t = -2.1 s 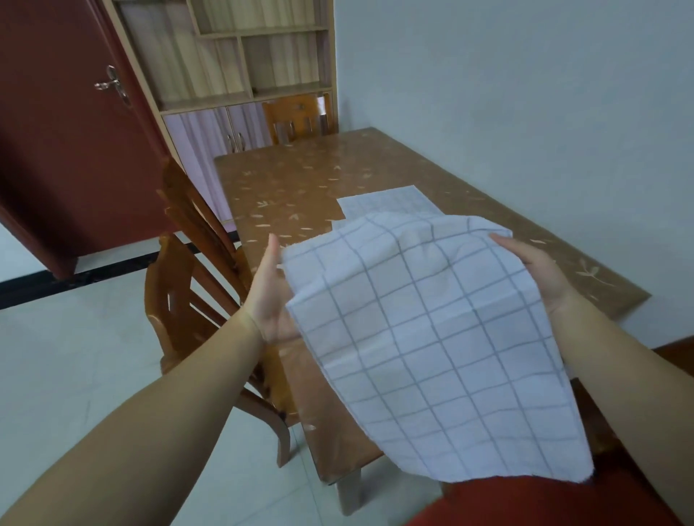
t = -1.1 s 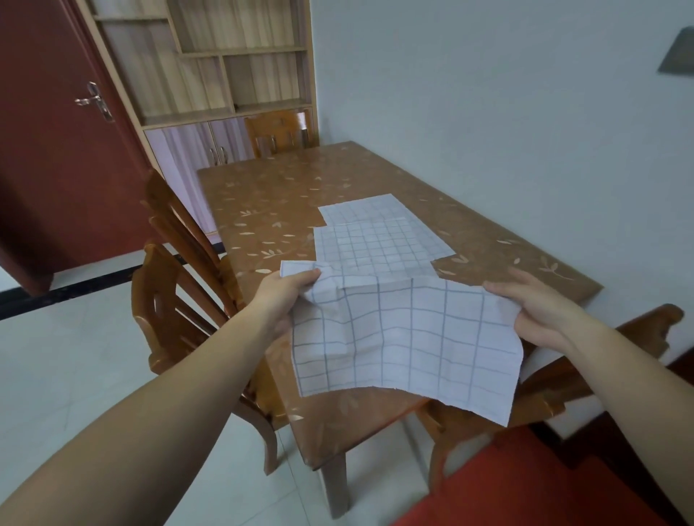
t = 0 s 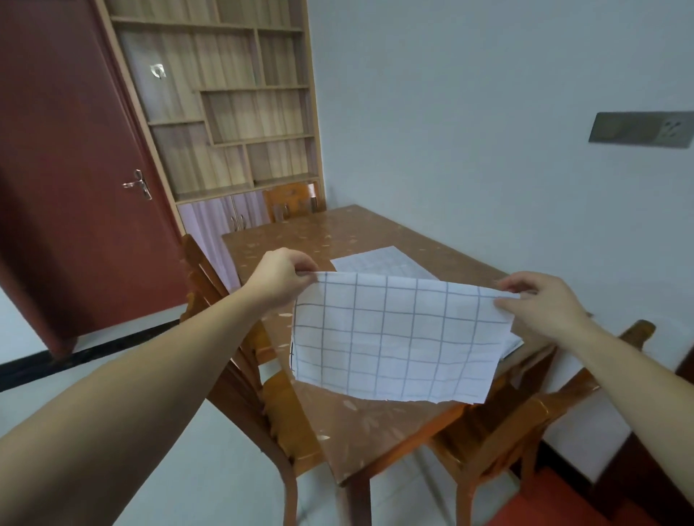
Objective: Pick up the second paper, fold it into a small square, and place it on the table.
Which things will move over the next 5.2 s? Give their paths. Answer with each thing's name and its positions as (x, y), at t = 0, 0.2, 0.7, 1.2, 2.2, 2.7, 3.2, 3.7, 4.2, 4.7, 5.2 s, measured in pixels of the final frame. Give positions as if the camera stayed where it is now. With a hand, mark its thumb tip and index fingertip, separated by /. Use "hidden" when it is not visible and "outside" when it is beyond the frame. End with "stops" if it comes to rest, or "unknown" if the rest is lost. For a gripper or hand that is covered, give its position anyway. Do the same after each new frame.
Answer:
white cloth with faint gray grid: (399, 338) (371, 350) (338, 358) (340, 355) (398, 379) (387, 344) (379, 315) (371, 344) (361, 335) (373, 317) (412, 376)
left hand: (316, 272)/(321, 272) (323, 270)/(322, 275) (349, 261)/(332, 273) (351, 241)/(351, 252) (326, 292)/(364, 317) (337, 278)/(341, 289) (330, 259)/(331, 270) (373, 267)/(369, 273) (353, 255)/(355, 261) (336, 255)/(331, 253) (421, 327)/(406, 335)
right hand: (497, 304)/(496, 293) (458, 336)/(472, 330) (346, 289)/(366, 310) (394, 430)/(402, 419) (440, 317)/(431, 323) (453, 304)/(462, 288) (446, 301)/(446, 298) (371, 284)/(368, 288) (375, 289)/(400, 312) (445, 308)/(445, 327) (423, 300)/(448, 315)

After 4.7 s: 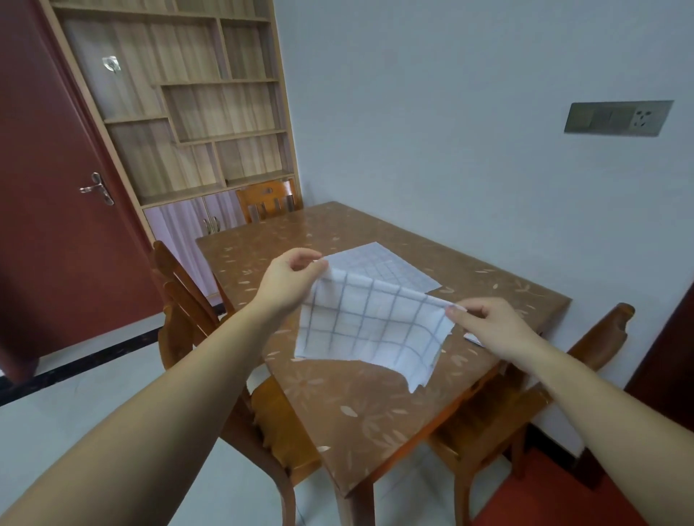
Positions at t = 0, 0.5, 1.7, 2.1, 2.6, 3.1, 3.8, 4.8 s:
white cloth with faint gray grid: (374, 323) (423, 385) (410, 340) (408, 318) (403, 303) (410, 311) (395, 337) (383, 354)
left hand: (332, 260)/(325, 258) (426, 331)/(413, 341) (371, 309)/(374, 312) (359, 279)/(369, 286) (351, 268)/(354, 267) (357, 259)/(358, 264) (380, 287)/(379, 299) (399, 273)/(397, 281)
right hand: (448, 309)/(449, 328) (429, 304)/(455, 317) (447, 311)/(436, 313) (452, 285)/(444, 289) (457, 268)/(457, 273) (448, 269)/(460, 278) (417, 281)/(409, 284) (398, 299)/(406, 319)

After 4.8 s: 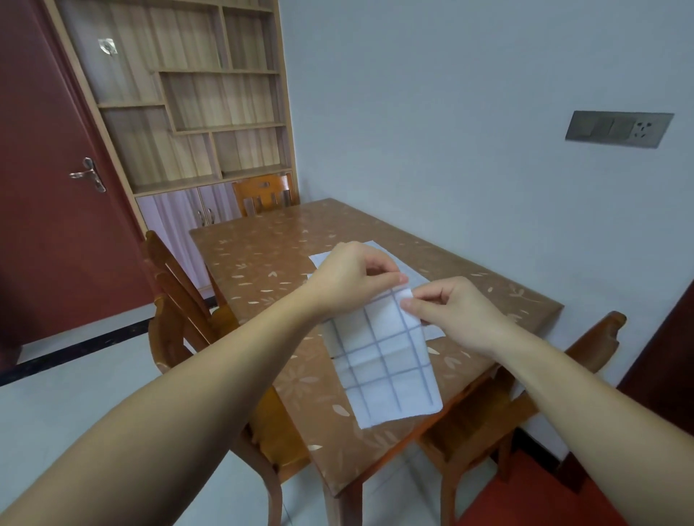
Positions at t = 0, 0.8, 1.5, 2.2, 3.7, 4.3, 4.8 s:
white cloth with faint gray grid: (382, 356) (383, 305) (403, 316) (403, 324) (380, 335) (336, 373) (294, 356)
left hand: (402, 274)/(398, 282) (332, 236)/(369, 270) (374, 294)/(380, 303) (384, 303)/(384, 285) (359, 281)/(347, 309) (318, 363)/(321, 371) (289, 361)/(294, 367)
right hand: (399, 300)/(406, 321) (410, 291)/(400, 295) (436, 293)/(440, 265) (435, 311)/(433, 295) (424, 335)/(416, 344) (360, 370)/(358, 370) (306, 358)/(299, 357)

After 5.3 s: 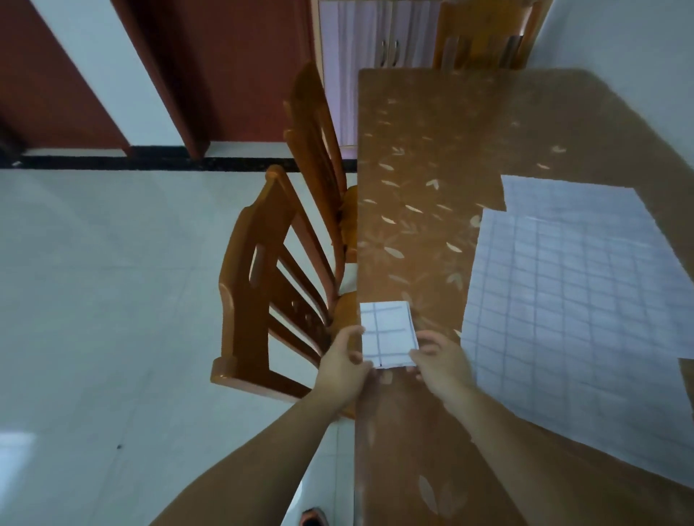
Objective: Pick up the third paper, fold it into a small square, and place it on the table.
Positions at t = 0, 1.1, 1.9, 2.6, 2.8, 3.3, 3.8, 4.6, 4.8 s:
white cloth with black grid: (575, 331) (592, 332) (590, 342) (634, 499) outside outside outside outside outside
left hand: (376, 356)/(369, 330) (507, 396)/(501, 370) (494, 371)/(493, 368) (488, 337)/(474, 351) (611, 389)/(544, 341) (677, 492)/(663, 458) (606, 436)/(582, 442) (501, 436)/(486, 425) (506, 392)/(463, 361)
right hand: (417, 351)/(411, 336) (512, 395)/(510, 401) (519, 413)/(520, 384) outside outside unknown

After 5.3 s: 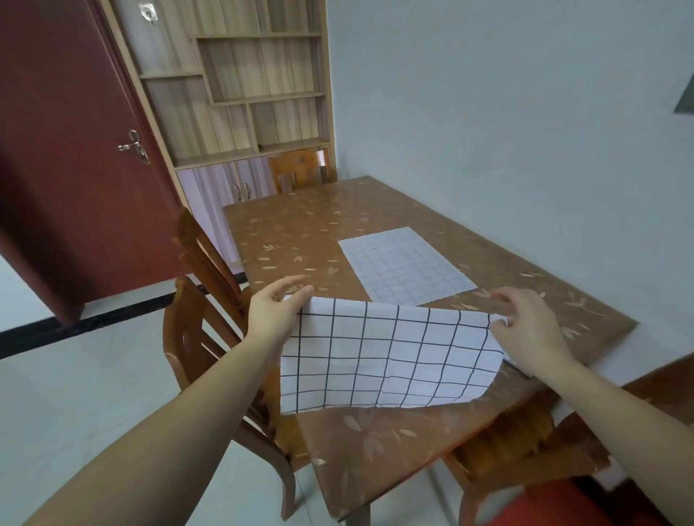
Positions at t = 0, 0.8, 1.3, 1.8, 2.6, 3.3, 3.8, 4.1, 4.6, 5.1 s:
white cloth with black grid: (388, 356) (397, 340) (390, 345) (510, 373) (491, 381) (478, 393) (473, 372) (458, 368) (450, 381) (477, 384)
left hand: (311, 283)/(307, 275) (338, 267)/(341, 258) (353, 242)/(360, 234) (411, 299)/(401, 270) (492, 304)/(476, 322) (481, 320)/(456, 336) (490, 289)/(477, 313) (490, 293)/(476, 318) (490, 306)/(462, 326) (488, 295)/(504, 275)
right hand: (498, 321)/(490, 293) (517, 334)/(504, 324) (497, 380)/(492, 379) (490, 295)/(495, 307) (497, 284)/(496, 276) (504, 289)/(503, 283) (486, 280)/(490, 282) (484, 286)/(492, 286) (491, 294)/(498, 293) (507, 287)/(501, 302)

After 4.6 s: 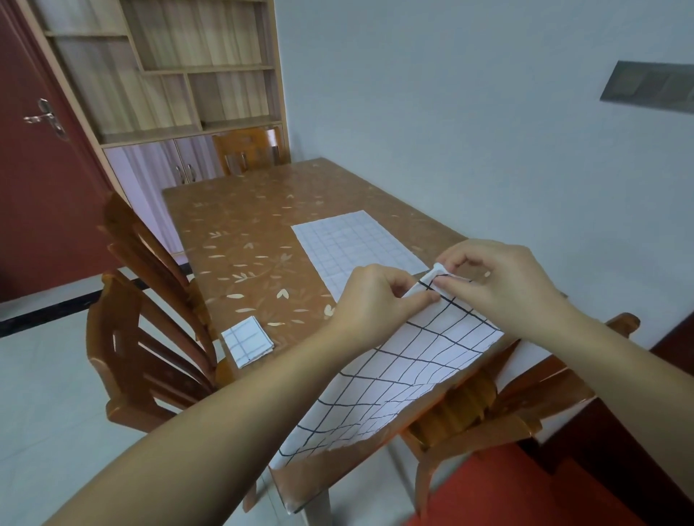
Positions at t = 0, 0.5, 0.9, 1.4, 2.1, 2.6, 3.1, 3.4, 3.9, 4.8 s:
white cloth with black grid: (396, 369) (422, 370) (435, 377) (433, 386) (396, 392) (389, 396) (426, 349) (441, 344) (428, 353) (439, 337)
left hand: (435, 290)/(407, 313) (432, 279)/(447, 258) (455, 277)/(454, 282) (458, 257)/(449, 279) (441, 305)/(424, 316) (442, 302)/(423, 313) (418, 310)/(407, 324) (413, 306)/(395, 322) (401, 318)/(375, 328) (381, 300)/(376, 304)
right hand: (435, 278)/(442, 277) (449, 271)/(444, 286) (463, 274)/(469, 299) (475, 265)/(480, 296) (457, 263)/(477, 290) (453, 264)/(463, 285) (498, 192)/(492, 226) (471, 231)/(469, 214) (495, 243)/(491, 240) (492, 240)/(489, 228)

